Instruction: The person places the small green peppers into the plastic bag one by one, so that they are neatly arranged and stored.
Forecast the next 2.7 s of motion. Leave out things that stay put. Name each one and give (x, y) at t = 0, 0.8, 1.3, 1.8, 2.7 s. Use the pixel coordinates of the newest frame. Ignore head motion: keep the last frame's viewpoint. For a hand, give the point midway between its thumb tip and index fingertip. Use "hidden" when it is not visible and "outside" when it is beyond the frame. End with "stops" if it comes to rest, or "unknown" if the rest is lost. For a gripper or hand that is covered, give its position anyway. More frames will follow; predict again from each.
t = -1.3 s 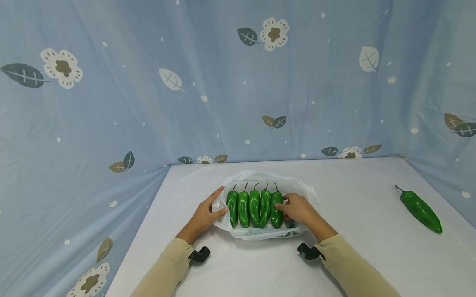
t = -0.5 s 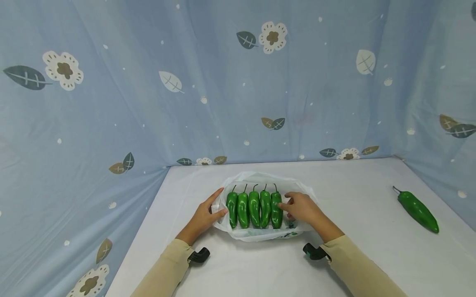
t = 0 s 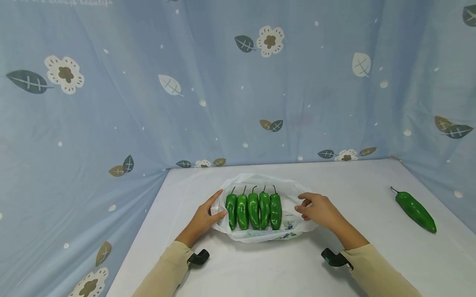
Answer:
right hand: (296, 204) (310, 202) (318, 202) (332, 202) (360, 204)

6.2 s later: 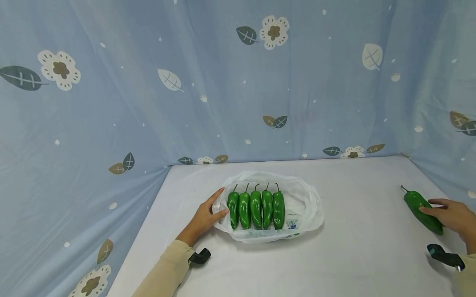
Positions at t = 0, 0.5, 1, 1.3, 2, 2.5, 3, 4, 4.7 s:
small green pepper: (424, 211) (422, 212) (414, 209) (411, 206) (401, 204) (388, 207) (376, 208) (350, 208) (326, 208)
right hand: (433, 208) (433, 208) (424, 204) (420, 201) (408, 198) (394, 201) (380, 202) (352, 200) (326, 197)

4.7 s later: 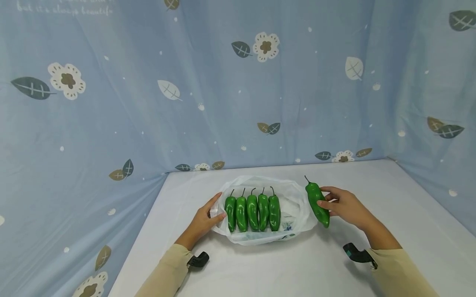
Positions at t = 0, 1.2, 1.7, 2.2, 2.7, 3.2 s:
small green pepper: (318, 204) (294, 211) (290, 208) (285, 207) (286, 211) (286, 211)
right hand: (318, 197) (292, 205) (289, 201) (285, 201) (288, 212) (292, 206)

